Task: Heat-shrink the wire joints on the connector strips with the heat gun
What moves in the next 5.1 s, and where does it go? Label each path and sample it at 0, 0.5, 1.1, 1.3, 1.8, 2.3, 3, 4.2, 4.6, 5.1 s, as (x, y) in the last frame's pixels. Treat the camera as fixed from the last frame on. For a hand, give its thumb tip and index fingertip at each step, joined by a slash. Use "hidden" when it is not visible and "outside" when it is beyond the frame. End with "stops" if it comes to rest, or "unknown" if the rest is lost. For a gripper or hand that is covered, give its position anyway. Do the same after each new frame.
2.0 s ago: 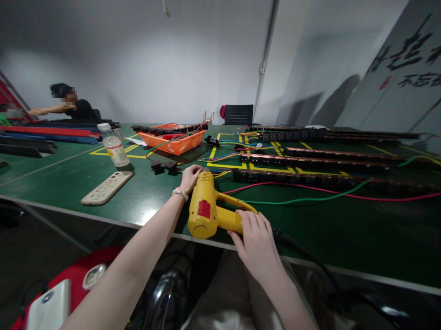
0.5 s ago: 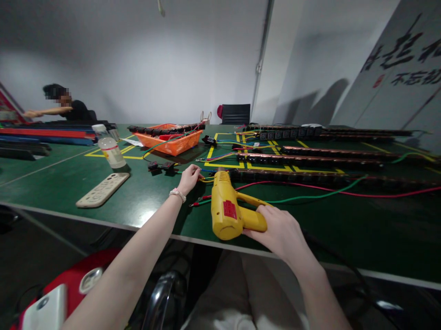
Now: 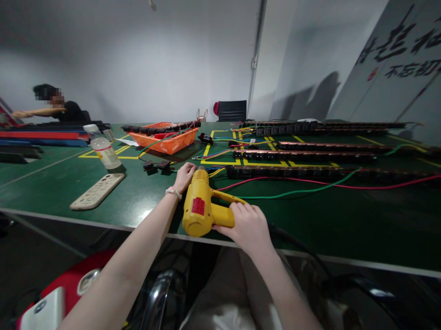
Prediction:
yellow heat gun: (201, 206) (202, 207) (211, 206) (220, 205) (224, 207) (200, 207) (213, 207) (197, 207) (196, 207) (215, 207)
right hand: (214, 224)/(232, 214) (214, 227)/(232, 215) (224, 226)/(240, 214) (233, 225)/(250, 214) (243, 225)/(249, 211) (216, 224)/(228, 216) (229, 225)/(242, 214) (211, 224)/(226, 216) (209, 225)/(225, 217) (231, 224)/(244, 216)

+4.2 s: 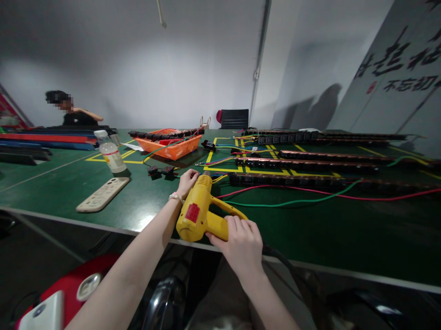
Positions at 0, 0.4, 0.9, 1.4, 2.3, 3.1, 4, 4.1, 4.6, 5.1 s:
yellow heat gun: (197, 213) (196, 212) (215, 214) (216, 214) (194, 214) (225, 217) (195, 214) (194, 214) (195, 214) (208, 216)
right hand: (210, 230)/(225, 223) (208, 231)/(224, 223) (229, 231)/(243, 223) (230, 232)/(244, 224) (206, 233)/(223, 223) (241, 240)/(253, 225) (205, 235)/(222, 221) (206, 235)/(222, 221) (206, 236)/(223, 222) (223, 239)/(237, 224)

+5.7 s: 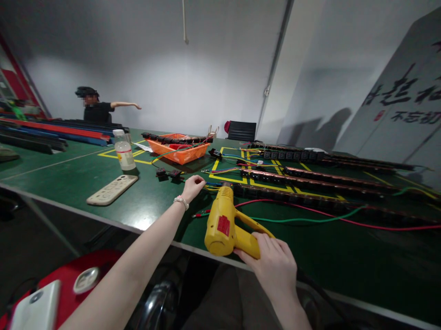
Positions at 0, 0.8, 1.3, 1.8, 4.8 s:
yellow heat gun: (225, 225) (202, 220) (220, 223) (233, 229) (252, 257)
right hand: (237, 246)/(252, 237) (212, 242)/(228, 230) (233, 246)/(248, 234) (250, 254)/(263, 240) (281, 287)/(284, 262)

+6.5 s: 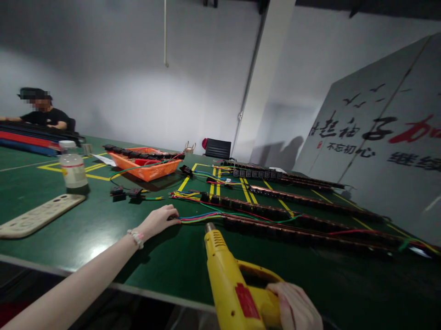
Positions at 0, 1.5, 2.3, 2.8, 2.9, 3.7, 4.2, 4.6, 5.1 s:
yellow heat gun: hidden (192, 263) (174, 267) (201, 261) (207, 258) (219, 255) (198, 256) (168, 264) (161, 265)
left hand: (182, 220)/(179, 219) (171, 206)/(165, 217) (167, 207)/(162, 217) (168, 206)/(162, 218) (168, 206)/(163, 217) stops

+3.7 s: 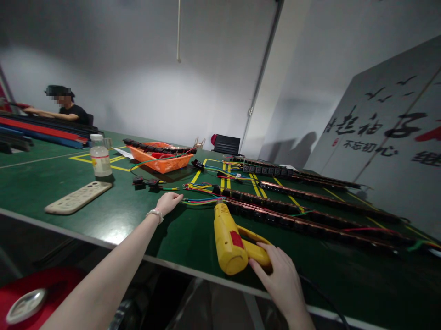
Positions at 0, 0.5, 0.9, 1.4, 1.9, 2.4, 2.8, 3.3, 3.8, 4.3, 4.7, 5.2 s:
yellow heat gun: (232, 240) (214, 240) (189, 243) (183, 243) (191, 244) (225, 241) (229, 240) (223, 242) (201, 253) (203, 256) (228, 245) (230, 241)
left hand: (184, 195)/(180, 205) (183, 195)/(179, 204) (183, 194)/(178, 204) (184, 194)/(178, 204) (184, 194)/(177, 205) (184, 195)/(176, 206) (184, 194)/(177, 205) (184, 194)/(177, 205) (179, 207)/(178, 210) stops
right hand: (252, 257)/(258, 247) (231, 263)/(242, 252) (207, 265)/(217, 250) (197, 268)/(211, 254) (214, 263)/(218, 253) (244, 262)/(251, 256) (248, 261)/(254, 247) (241, 260)/(249, 253) (229, 255)/(228, 255) (232, 254)/(231, 256) (253, 252)/(255, 251) (255, 250)/(252, 249)

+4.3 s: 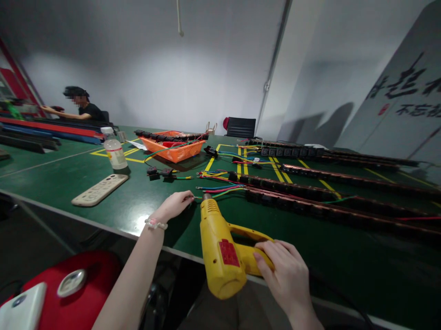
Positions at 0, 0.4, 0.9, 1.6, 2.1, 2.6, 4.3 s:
yellow heat gun: (223, 251) (250, 238) (252, 234) (222, 236) (206, 241) (221, 239) (262, 236)
left hand: (194, 198)/(194, 201) (193, 199)/(195, 199) (195, 198)/(195, 200) (194, 195)/(194, 198) (196, 187)/(193, 195) (200, 186)/(192, 196) (111, 181)/(108, 177)
right hand: (257, 251)/(256, 251) (282, 249)/(284, 246) (286, 246)/(280, 243) (242, 246)/(245, 249) (230, 239)/(230, 246) (244, 236)/(243, 242) (286, 242)/(283, 243)

